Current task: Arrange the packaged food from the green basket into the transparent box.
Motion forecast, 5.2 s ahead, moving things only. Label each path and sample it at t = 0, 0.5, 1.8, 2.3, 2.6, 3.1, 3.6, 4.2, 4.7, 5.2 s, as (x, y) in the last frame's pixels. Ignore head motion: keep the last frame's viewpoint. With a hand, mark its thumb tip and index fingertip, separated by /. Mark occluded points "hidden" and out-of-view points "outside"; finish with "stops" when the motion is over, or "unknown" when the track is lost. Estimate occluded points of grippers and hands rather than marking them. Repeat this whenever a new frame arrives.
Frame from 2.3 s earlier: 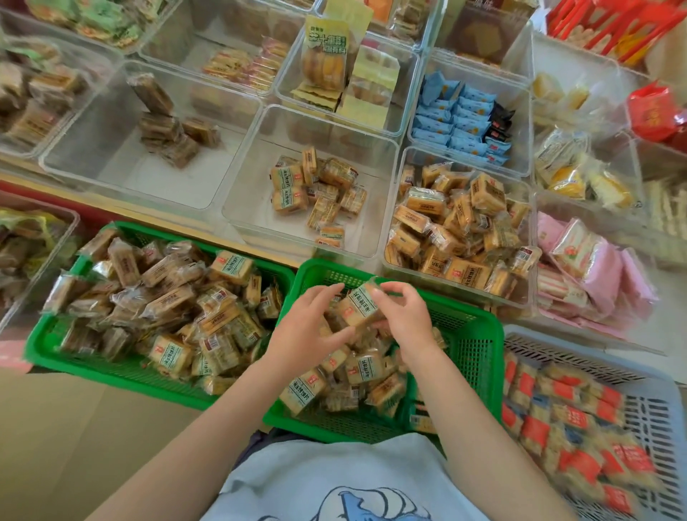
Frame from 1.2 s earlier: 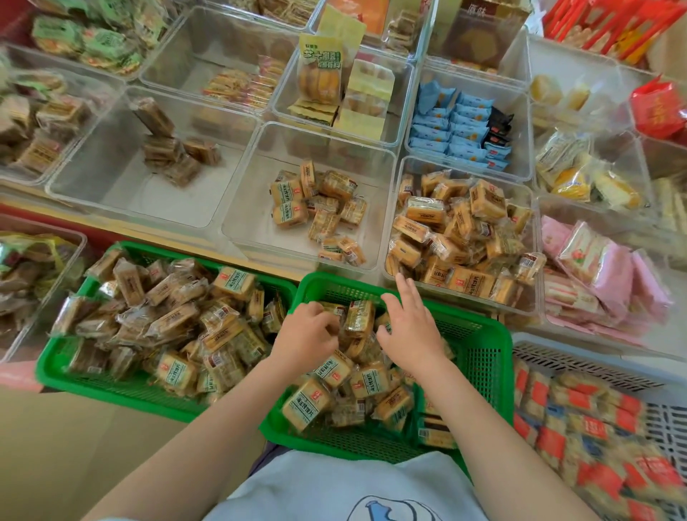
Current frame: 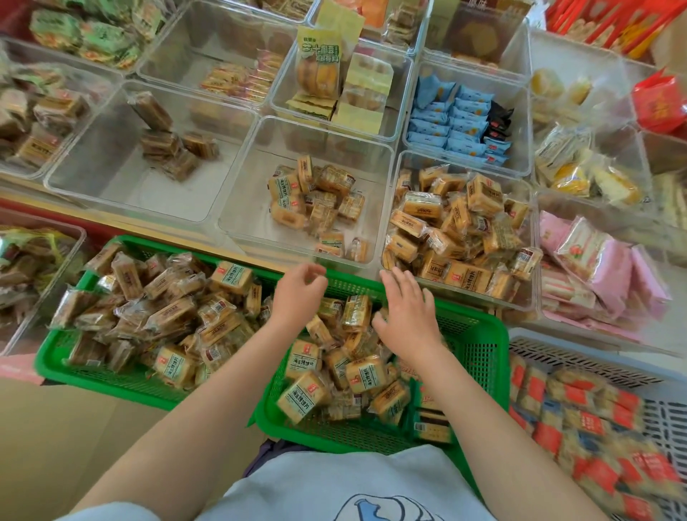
wrapped cake packet: (356, 312) (356, 312) (356, 312) (351, 311) (338, 230) (334, 235) (330, 239) (330, 239) hidden hidden
wrapped cake packet: hidden hidden hidden hidden (351, 319) (351, 319) (351, 319) (332, 329) (339, 224) (339, 224)
left hand: (322, 276)/(325, 269) (310, 345)/(323, 323) (360, 322)/(342, 298) (341, 311)/(343, 309) (317, 234)/(328, 237) (332, 222)/(339, 222) (315, 353)/(320, 333) (334, 318)/(327, 308) (335, 215)/(327, 212) (375, 350)/(371, 348)
right hand: (379, 309)/(385, 267) (378, 315)/(396, 261) stops

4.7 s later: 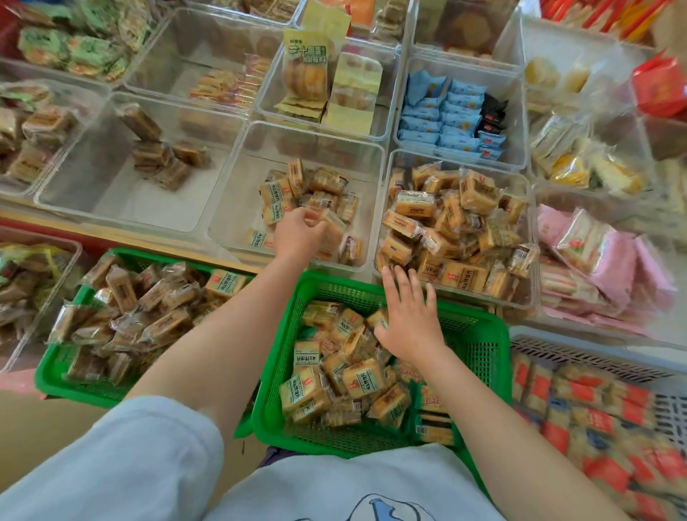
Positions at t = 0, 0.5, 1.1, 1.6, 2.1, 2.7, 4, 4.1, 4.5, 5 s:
wrapped cake packet: hidden hidden (351, 323) (331, 237) (341, 241) stops
wrapped cake packet: hidden hidden (387, 408) (387, 408) (387, 408) (381, 422) (303, 220) (284, 240) (284, 240) hidden
wrapped cake packet: hidden hidden (379, 385) (379, 385) (379, 385) (379, 385) (379, 385) (379, 385) (377, 390) (399, 379)
left hand: (325, 219)/(317, 216) (371, 355)/(367, 353) (357, 316)/(340, 318) (315, 253)/(318, 242) (331, 351)/(338, 354) (342, 367)/(348, 367) (332, 262)/(322, 233) (338, 297)/(340, 286) (320, 366)/(328, 366) (390, 393)/(380, 345)
right hand: (377, 317)/(389, 264) (381, 316)/(387, 264) (395, 315)/(394, 269) (410, 321)/(409, 275) (393, 398)/(393, 382) (388, 433)/(390, 419) (385, 310)/(398, 269) (382, 309)/(389, 281) (394, 397)/(382, 362) (408, 366)/(414, 360)

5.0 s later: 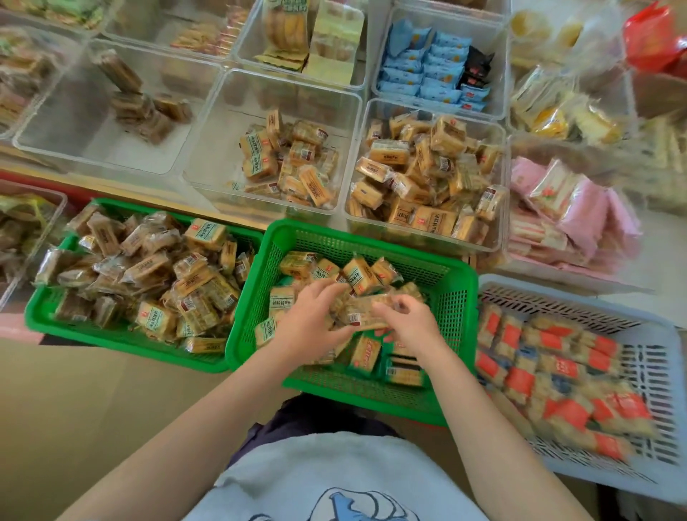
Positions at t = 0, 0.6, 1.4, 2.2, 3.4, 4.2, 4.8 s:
wrapped cake packet: (363, 312) (288, 217) (255, 180) (255, 180) hidden hidden hidden
wrapped cake packet: hidden hidden hidden (303, 244) (258, 177) (258, 177) hidden
wrapped cake packet: hidden (284, 299) (284, 299) hidden (277, 294) (293, 222) (244, 170)
left hand: (353, 324)/(347, 282) (294, 234)/(287, 202) (259, 212)/(264, 199) (293, 264)/(294, 221) (252, 285)/(261, 271) (291, 237)/(280, 202) (265, 230)/(264, 209)
right hand: (374, 302)/(382, 300) (365, 241)/(374, 220) (331, 263)/(333, 253) (314, 235)/(312, 239) (279, 313)/(286, 307) (324, 220)/(333, 206) (338, 245)/(351, 213)

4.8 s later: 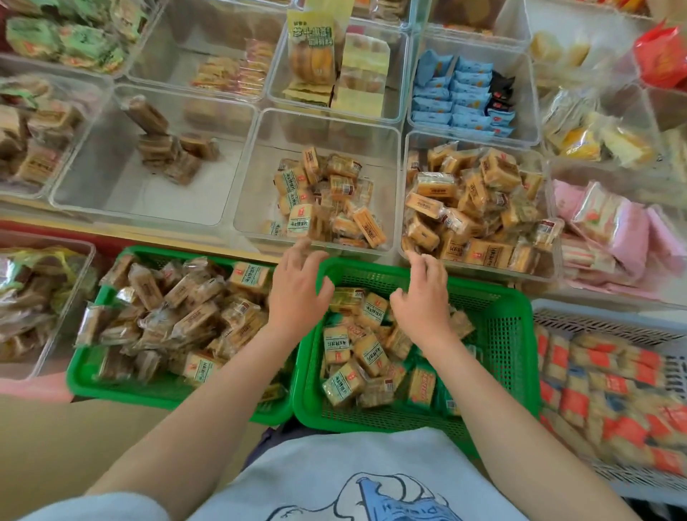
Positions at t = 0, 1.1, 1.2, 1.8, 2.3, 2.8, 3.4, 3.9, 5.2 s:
wrapped cake packet: (343, 384) (347, 244) (327, 213) (326, 224) (326, 224) (326, 224) hidden hidden hidden
wrapped cake packet: (377, 392) (377, 392) (377, 392) (377, 392) (372, 388) (396, 317) (334, 215) stops
wrapped cake packet: (370, 353) (370, 353) (370, 353) (370, 353) (370, 353) (370, 353) (370, 353) (370, 353) (318, 195)
left hand: (327, 279)/(322, 257) (349, 261)/(328, 228) (333, 226)/(317, 192) (337, 304)/(338, 308) (340, 356)/(344, 361) (383, 330)/(384, 328) (333, 213)/(325, 241) (327, 303)/(323, 306) (316, 233)/(300, 209)
right hand: (400, 288)/(409, 254) (405, 261)/(413, 245) (402, 270)/(415, 245) (400, 328)/(396, 333) (356, 400)/(385, 375) (419, 317)/(391, 318) (398, 279)/(410, 244) (377, 316)/(378, 309) (408, 281)/(414, 251)

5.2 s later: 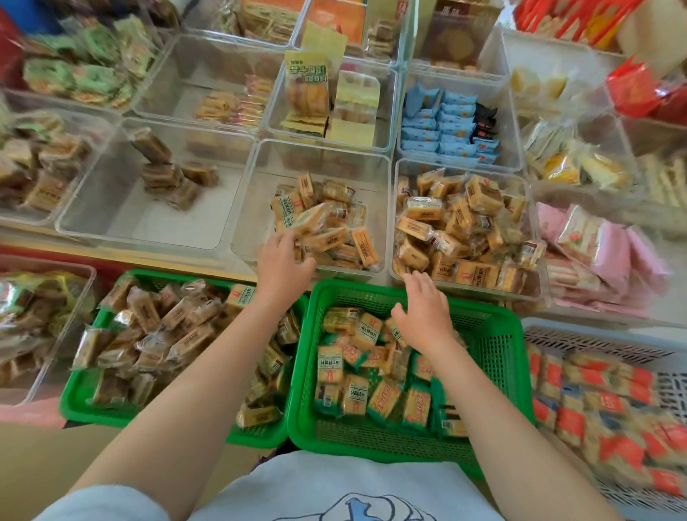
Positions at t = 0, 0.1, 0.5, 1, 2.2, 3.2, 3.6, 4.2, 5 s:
wrapped cake packet: (330, 364) (330, 364) (330, 364) (324, 361) (327, 235) stops
wrapped cake packet: hidden hidden hidden hidden hidden (379, 363) (334, 281) (299, 235) (299, 235)
left hand: (311, 256)/(295, 232) (311, 266)/(308, 254) (320, 362)/(316, 343) (314, 365)/(312, 339) (309, 259)/(308, 243) (354, 351)/(346, 321) (328, 288)/(323, 267) (293, 252)/(279, 232) (306, 290)/(283, 253)
right hand: (400, 301)/(405, 272) (402, 302)/(403, 285) (338, 374)/(346, 374) (322, 371)/(340, 375) (389, 298)/(388, 278) (394, 353)/(383, 366) (389, 266)/(390, 261) (384, 286)/(386, 271) (357, 325)/(361, 319)

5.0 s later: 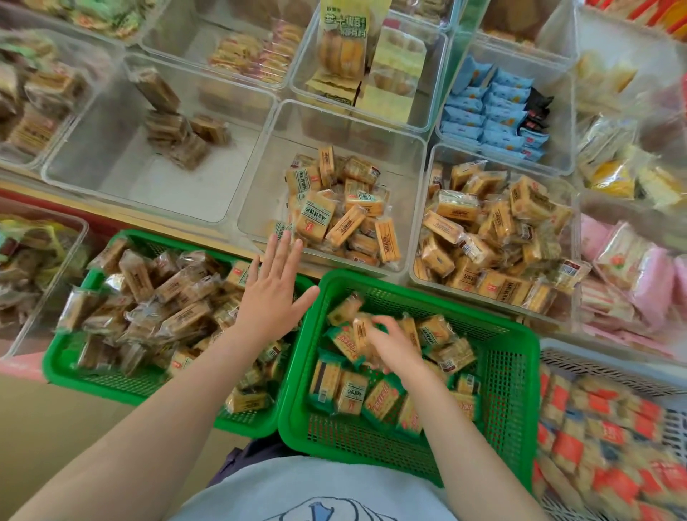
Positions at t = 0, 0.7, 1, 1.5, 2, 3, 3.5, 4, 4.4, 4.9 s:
wrapped cake packet: (365, 333) (322, 175) (316, 157) stops
wrapped cake packet: (346, 309) (346, 309) (346, 309) (346, 309) (341, 314) (338, 206) stops
wrapped cake packet: (409, 331) (409, 331) (409, 331) (409, 331) (409, 331) (409, 331) (409, 331) (400, 327) (405, 326) (370, 209)
left hand: (316, 282)/(295, 236) (312, 278)/(295, 235) (311, 279)/(296, 236) (305, 290)/(296, 235) (301, 293)/(297, 236) (305, 295)/(300, 239) (358, 316)/(354, 256) (351, 316)/(354, 255) stops
right hand: (366, 325)/(370, 316) (310, 237)/(314, 188) (321, 197)/(334, 154) (340, 262)/(336, 277) (344, 320)/(347, 315) (388, 251)/(376, 247) (394, 354)/(411, 338) (391, 339)/(400, 335) (421, 324)/(408, 331) (391, 215)/(395, 210)

